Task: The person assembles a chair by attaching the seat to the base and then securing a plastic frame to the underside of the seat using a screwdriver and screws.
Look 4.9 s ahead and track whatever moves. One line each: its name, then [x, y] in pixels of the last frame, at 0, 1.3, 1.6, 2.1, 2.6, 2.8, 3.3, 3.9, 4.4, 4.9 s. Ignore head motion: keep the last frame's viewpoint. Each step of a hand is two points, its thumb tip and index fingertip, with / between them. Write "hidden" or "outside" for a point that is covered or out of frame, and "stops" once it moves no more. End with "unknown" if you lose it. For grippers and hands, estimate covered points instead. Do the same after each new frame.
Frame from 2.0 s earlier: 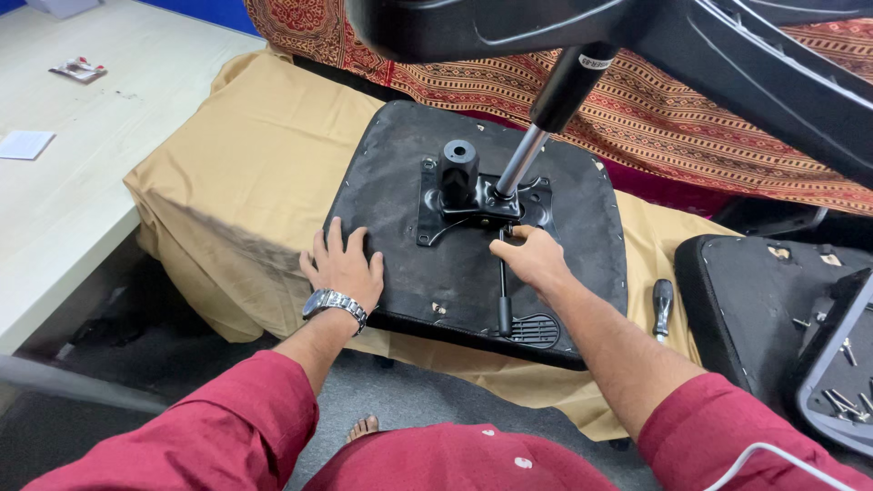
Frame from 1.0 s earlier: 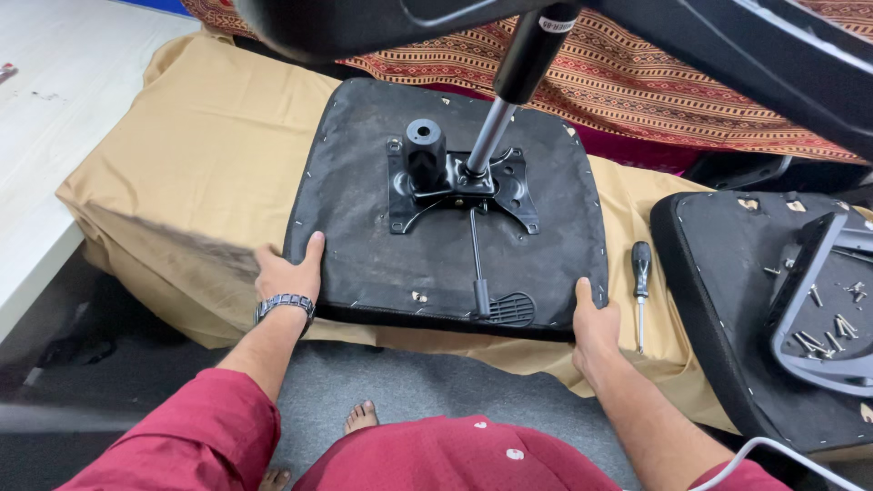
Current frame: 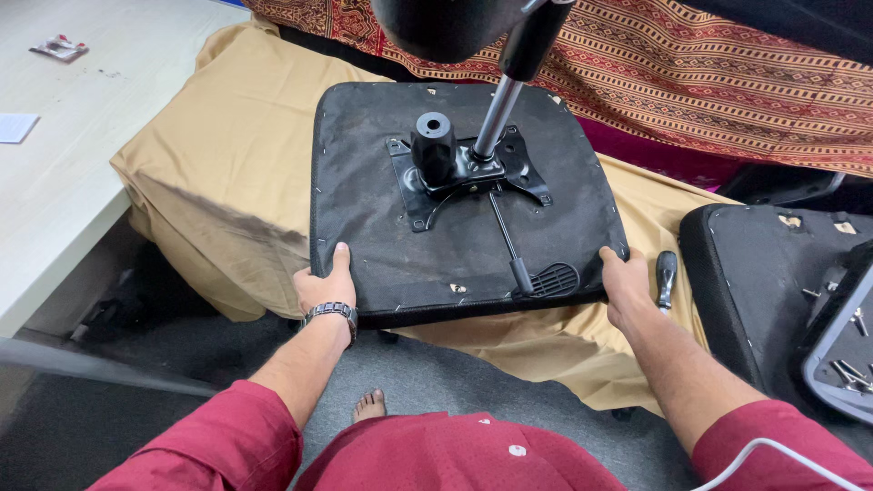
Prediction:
wheeled chair base with gas lift and mounting plate: [529, 48] [541, 48] [524, 30] [515, 16] [532, 24] [527, 24] [522, 19] [529, 8] [536, 9] [512, 21]
left hand: [344, 247]/[316, 270] [436, 168]/[415, 133] [424, 166]/[403, 138] [417, 160]/[389, 103] [429, 153]/[410, 98] [427, 151]/[412, 96] [436, 157]/[410, 114] [473, 203]/[474, 159] [469, 200]/[470, 165] [482, 211]/[481, 187]
right hand: [605, 248]/[614, 246] [501, 33]/[529, 1] [484, 29]/outside [474, 10]/outside [495, 7]/outside [489, 19]/outside [484, 21]/outside [504, 9]/[523, 6] [488, 44]/[516, 45] [468, 54]/[480, 61]

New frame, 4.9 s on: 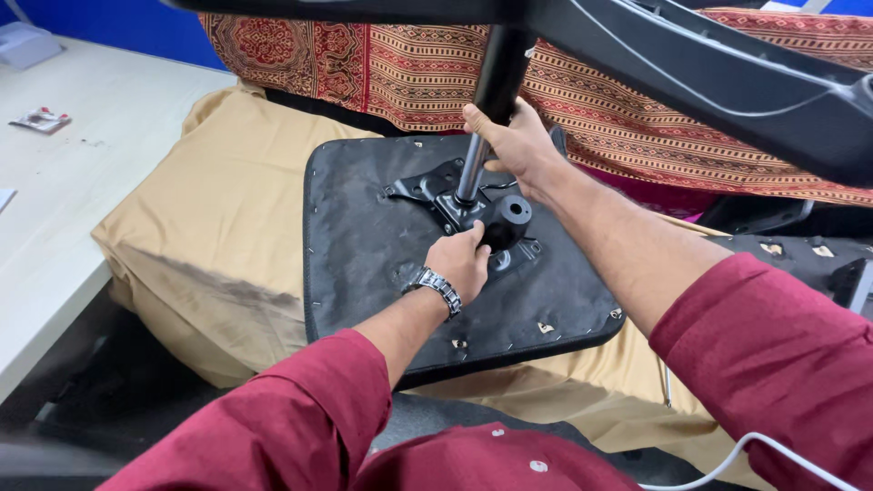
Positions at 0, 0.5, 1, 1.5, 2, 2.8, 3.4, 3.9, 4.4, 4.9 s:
wheeled chair base with gas lift and mounting plate: [499, 75] [495, 83] [487, 86] [488, 92] [503, 129] [474, 96] [482, 95] [476, 108] stops
left hand: [486, 245]/[482, 223] [422, 227]/[429, 210] [421, 235]/[433, 198] [422, 235]/[435, 203] [429, 246]/[433, 210] [426, 257]/[423, 233] [409, 256]/[414, 245] [413, 269]/[415, 259] stops
right hand: [464, 107]/[475, 111] [462, 149]/[480, 127] [466, 248]/[526, 215] [479, 272]/[517, 225] [496, 263]/[511, 218] [506, 245]/[512, 212] [511, 247]/[517, 214] [509, 245]/[512, 214] [511, 244]/[511, 214] [515, 239]/[520, 238]

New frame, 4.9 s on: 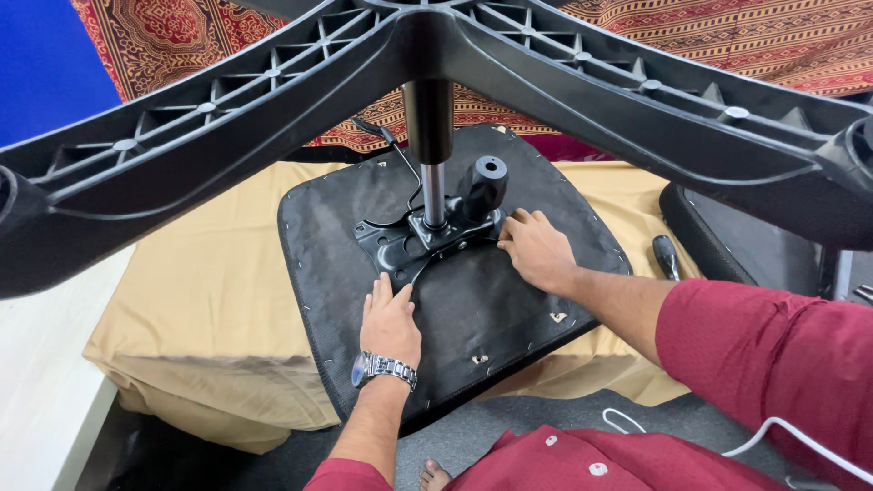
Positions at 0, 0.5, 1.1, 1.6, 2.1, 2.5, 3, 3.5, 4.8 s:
left hand: [409, 304]/[408, 285] [408, 305]/[407, 286] [417, 301]/[410, 290] [412, 308]/[400, 293] [403, 309]/[384, 297] [404, 304]/[385, 296] [402, 304]/[384, 294] [399, 304]/[380, 293] [395, 302]/[378, 291]
right hand: [500, 243]/[505, 240] [500, 244]/[505, 241] [507, 244]/[512, 243] [506, 243]/[511, 242] [511, 245]/[516, 242] [509, 242]/[515, 243] [508, 242]/[515, 243] [528, 249]/[525, 233] [524, 249]/[518, 242]

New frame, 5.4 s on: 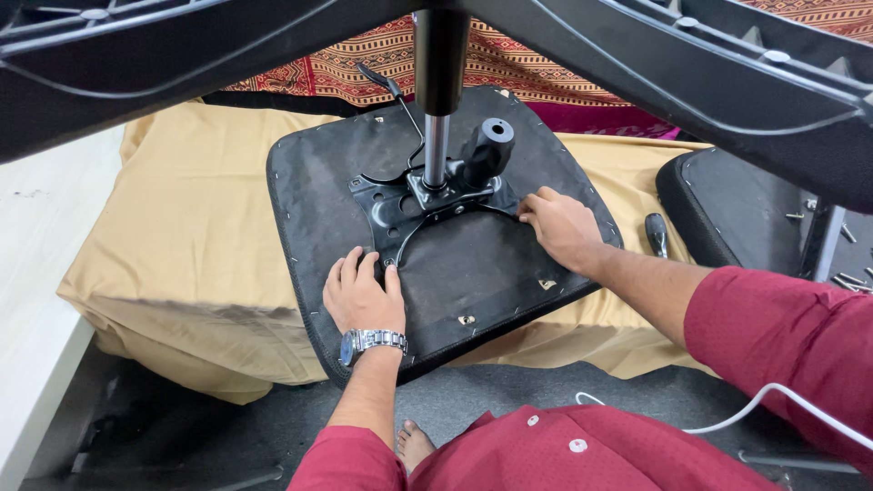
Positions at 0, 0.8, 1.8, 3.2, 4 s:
wheeled chair base with gas lift and mounting plate: [441, 63] [449, 61] [384, 65] [321, 137] [318, 128]
left hand: [391, 268]/[373, 255] [393, 265]/[376, 253] [397, 282]/[369, 259] [471, 245]/[447, 223] [452, 257]/[423, 236]
right hand: [522, 215]/[521, 214] [525, 215]/[525, 213] [520, 220]/[513, 211] [508, 226]/[500, 219] [508, 226]/[497, 218]

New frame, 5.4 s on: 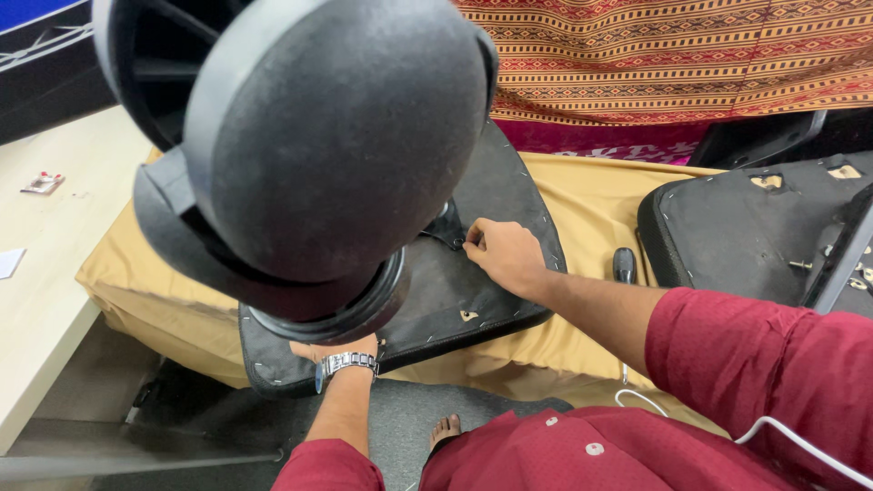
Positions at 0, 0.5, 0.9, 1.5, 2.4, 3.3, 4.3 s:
wheeled chair base with gas lift and mounting plate: [307, 150] [299, 154] [293, 153] [283, 156] [452, 179] stops
left hand: [357, 303]/[337, 303] [356, 301]/[341, 301] [354, 301]/[334, 301] [355, 303]/[336, 306] [431, 293]/[399, 270] [554, 293]/[537, 262] [707, 271]/[694, 245]
right hand: [466, 247]/[473, 243] [467, 247]/[472, 244] [466, 246]/[472, 242] [466, 247]/[471, 242] [493, 262]/[486, 253] [722, 289]/[700, 281] [817, 284]/[804, 271]

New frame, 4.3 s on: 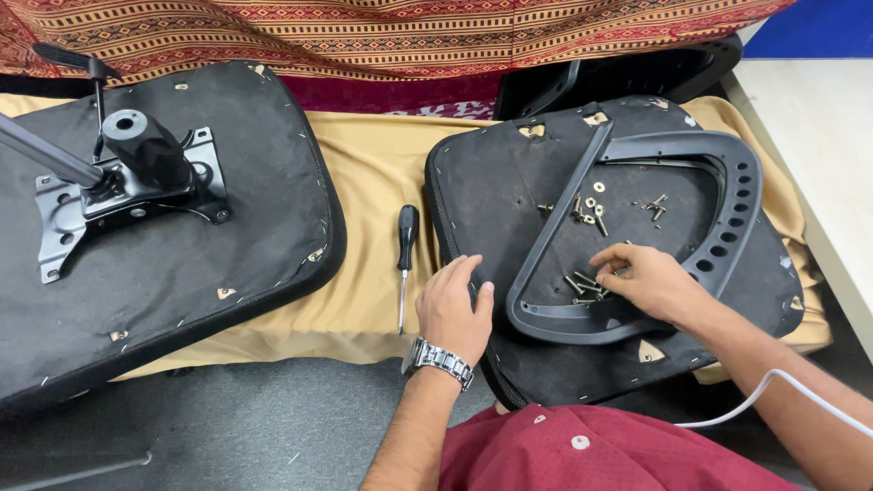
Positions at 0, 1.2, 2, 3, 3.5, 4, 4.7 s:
black plastic armrest frame with holes: [641, 232] [641, 232] [641, 232] [608, 238] [607, 234] [599, 243] [586, 225]
left hand: [487, 285]/[475, 256] [516, 291]/[506, 269] [518, 290]/[505, 258] [516, 283]/[499, 258] [515, 276]/[495, 249] [513, 269]/[499, 250] [498, 271]/[490, 258]
right hand: [601, 279]/[595, 264] [582, 275]/[578, 263] [578, 271]/[572, 260] [577, 272]/[572, 264] [627, 264]/[618, 251] [649, 269]/[708, 234] [665, 216]/[684, 210]

